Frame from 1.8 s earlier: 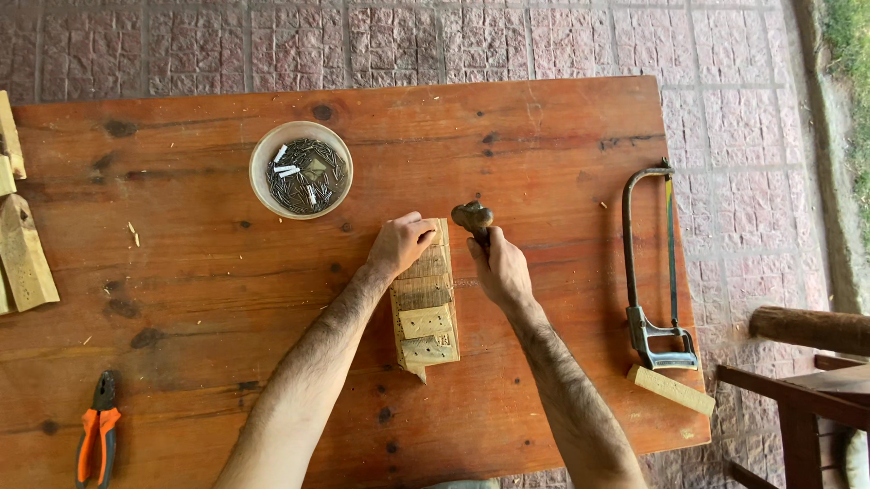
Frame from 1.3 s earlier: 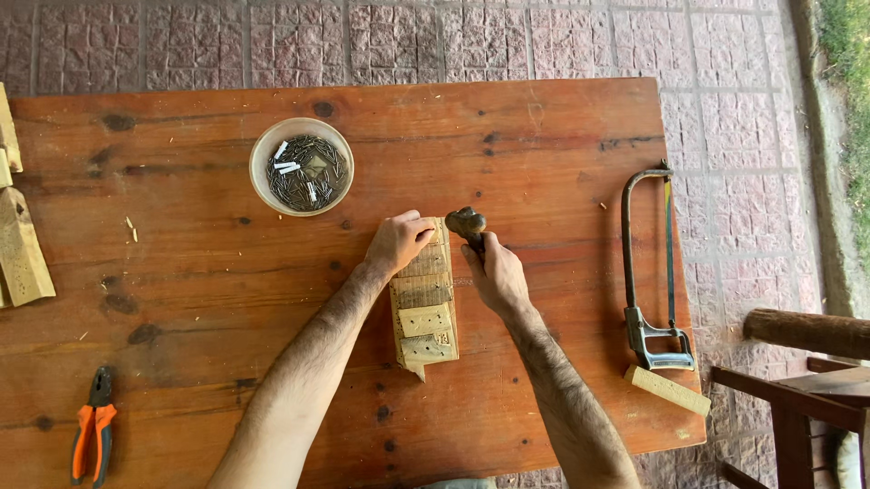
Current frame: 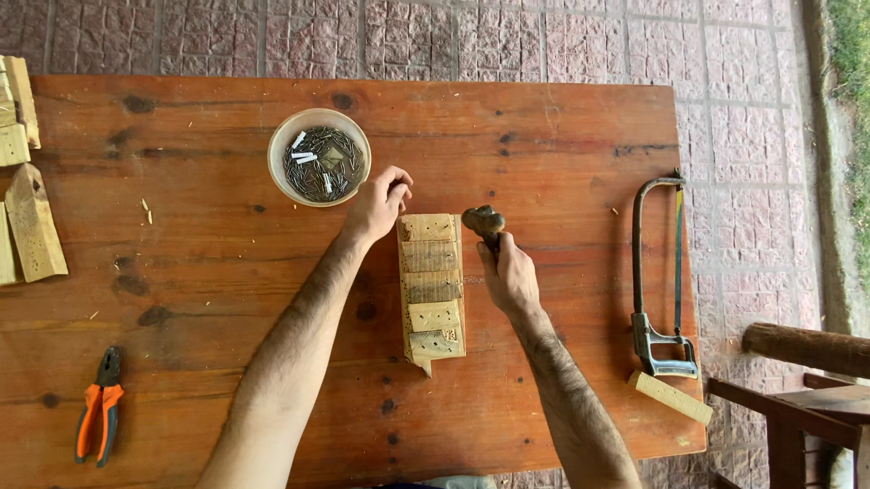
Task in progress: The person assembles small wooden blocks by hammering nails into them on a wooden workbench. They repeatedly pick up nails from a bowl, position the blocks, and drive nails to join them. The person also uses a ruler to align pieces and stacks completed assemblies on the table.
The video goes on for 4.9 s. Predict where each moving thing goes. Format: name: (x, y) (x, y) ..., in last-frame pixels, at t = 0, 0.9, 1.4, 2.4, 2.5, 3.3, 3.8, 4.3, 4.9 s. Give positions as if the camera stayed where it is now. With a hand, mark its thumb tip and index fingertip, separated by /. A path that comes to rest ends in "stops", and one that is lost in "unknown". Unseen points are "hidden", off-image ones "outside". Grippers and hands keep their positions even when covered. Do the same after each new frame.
ball-peen hammer with yellow handle: (492, 242) (476, 243) (471, 243) (483, 243) (473, 240) (488, 242) (500, 250) stops
left hand: (405, 186)/(414, 185) (432, 238)/(429, 216) (433, 237)/(430, 214) (434, 236)/(430, 213) (435, 237)/(431, 215) (433, 235)/(427, 214) (430, 227)/(425, 214) (414, 227)/(415, 212) (405, 215)/(404, 199)
right hand: (481, 245)/(493, 250) (465, 247)/(481, 253) (460, 247)/(474, 253) (466, 245)/(481, 252) (464, 245)/(481, 251) (472, 245)/(487, 250) (489, 248)/(499, 255) stops

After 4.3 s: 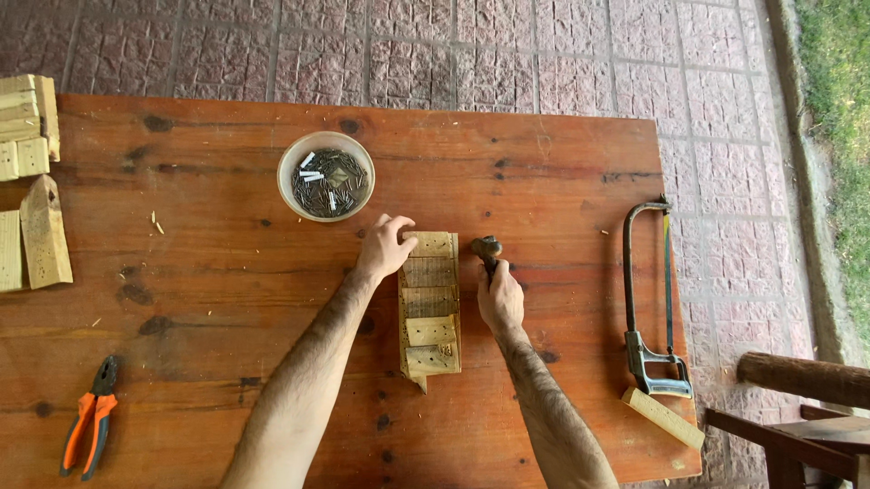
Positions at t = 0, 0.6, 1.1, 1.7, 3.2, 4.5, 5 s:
ball-peen hammer with yellow handle: (491, 266) (491, 266) (491, 265) (491, 265) (431, 253) (434, 259) (443, 262)
right hand: (481, 266)/(491, 273) (482, 267)/(491, 272) (482, 267)/(492, 271) (481, 266)/(492, 271) (420, 260)/(437, 262) (419, 261)/(435, 269) (428, 266)/(442, 271)

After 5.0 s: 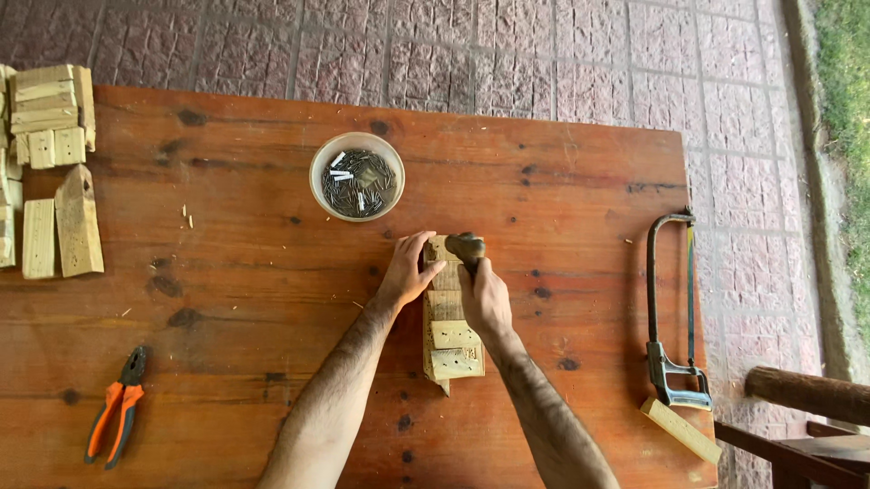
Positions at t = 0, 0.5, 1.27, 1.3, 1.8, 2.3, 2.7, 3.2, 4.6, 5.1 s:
ball-peen hammer with yellow handle: (472, 265) (534, 289) (519, 298) (517, 299) (518, 307) (516, 310) stops
wooden block assembly with overlapping slats: (451, 307) (455, 305) (451, 302) (450, 302) (445, 313) (436, 330) (437, 332) (434, 352) (416, 361) (412, 363)
left hand: (444, 260)/(434, 232) (443, 257)/(444, 242) (454, 248)/(445, 234) (454, 249)/(445, 235) (440, 258)/(436, 245) (411, 276)/(409, 260) (409, 286)/(407, 268) (416, 310)/(410, 277) (400, 366)/(384, 332) (395, 360)/(385, 336)
right hand: (455, 268)/(468, 274) (526, 285)/(533, 294) (507, 297)/(520, 296) (505, 298)/(519, 296) (500, 299)/(516, 294) (496, 304)/(517, 296) (456, 313)/(455, 302) (448, 338)/(449, 322) (438, 341)/(430, 341) (436, 354)/(428, 341)

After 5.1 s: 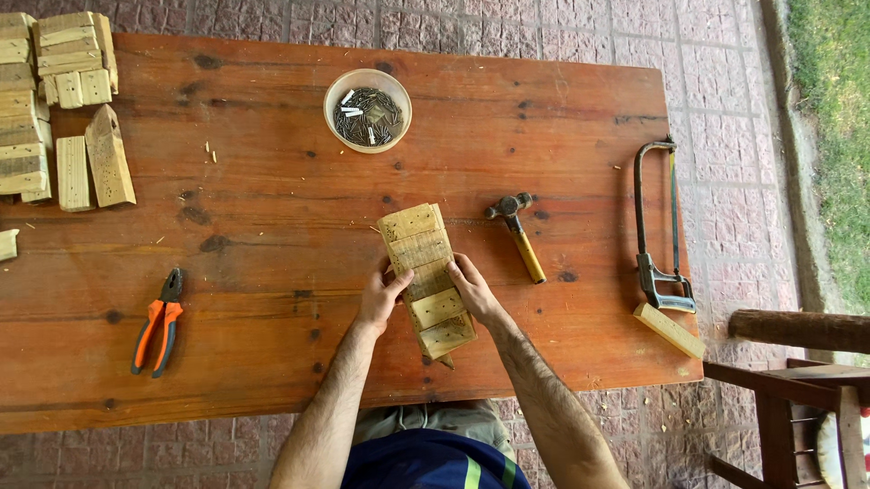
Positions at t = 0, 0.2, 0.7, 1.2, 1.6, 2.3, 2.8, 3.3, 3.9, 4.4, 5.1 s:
wooden block assembly with overlapping slats: (427, 278) (427, 277) (425, 271) (419, 270) (399, 269) (249, 199) (202, 160) (201, 155) (191, 148) stops
left hand: (413, 267)/(401, 254) (414, 263)/(398, 250) (447, 289)/(390, 240) (436, 283)/(378, 243) (409, 281)/(356, 244) (233, 208)/(205, 183) (173, 161)/(154, 134) (181, 162)/(162, 131) (193, 177)/(161, 146) (198, 178)/(164, 145) (172, 193)/(141, 167)
right hand: (450, 260)/(440, 254) (449, 260)/(439, 253) (449, 251)/(437, 242) (433, 270)/(431, 238) (408, 288)/(411, 238) (250, 201)/(274, 174) (203, 162)/(243, 141) (199, 173)/(236, 149) (195, 185)/(216, 136) (203, 189)/(214, 141) (212, 202)/(244, 173)

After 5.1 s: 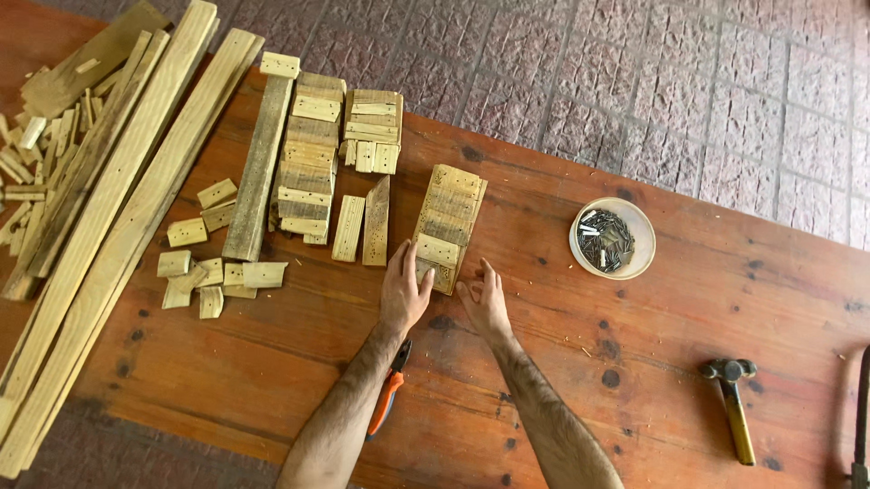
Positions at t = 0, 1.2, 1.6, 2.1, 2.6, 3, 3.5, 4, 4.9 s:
long wooden beam with small end block: (261, 158) (261, 158) (262, 155) (248, 155) (278, 165) (416, 226) (543, 337) (592, 392) (631, 396)
left hand: (431, 267)/(416, 238) (281, 273)/(251, 255) (269, 249)/(231, 227) (260, 242)/(248, 232) (291, 292)/(263, 257) (403, 365)/(381, 318) (552, 415)/(531, 360) (546, 315)/(513, 298) (550, 329)/(541, 321)
right hand: (455, 281)/(482, 258) (330, 293)/(337, 288) (265, 258)/(280, 264) (246, 241)/(271, 240) (239, 253)/(289, 227) (381, 326)/(402, 294) (537, 431)/(549, 393) outside/(613, 441) (682, 464)/(676, 414)

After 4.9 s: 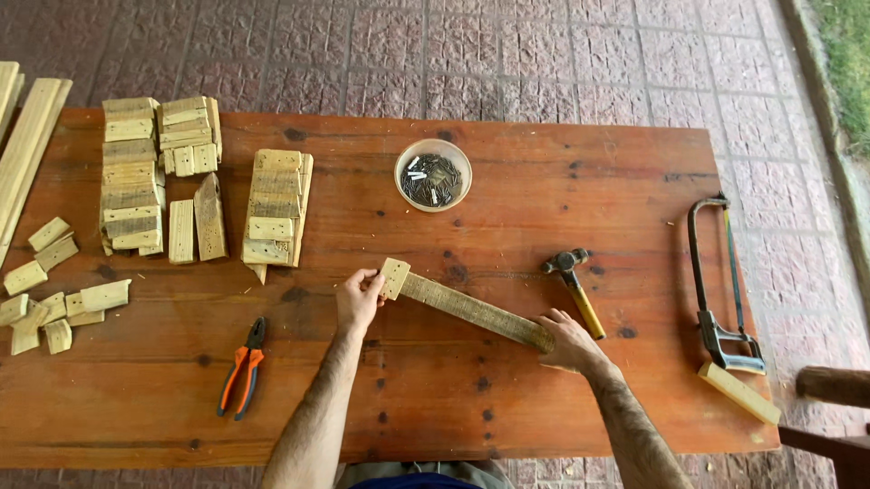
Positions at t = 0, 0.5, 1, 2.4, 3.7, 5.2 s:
long wooden beam with small end block: (474, 312) (479, 324) (484, 327) (481, 331) (454, 326) (394, 305)
left hand: (382, 273)/(378, 270) (374, 306)/(369, 298) (382, 319)/(371, 301) (388, 324)/(376, 306) (387, 332)/(374, 291) (186, 335)/(188, 327)
right hand: (540, 360)/(530, 318) (547, 355)/(531, 317) (502, 348)/(495, 306) (439, 334)/(441, 296) (389, 329)/(394, 287) (183, 337)/(189, 311)

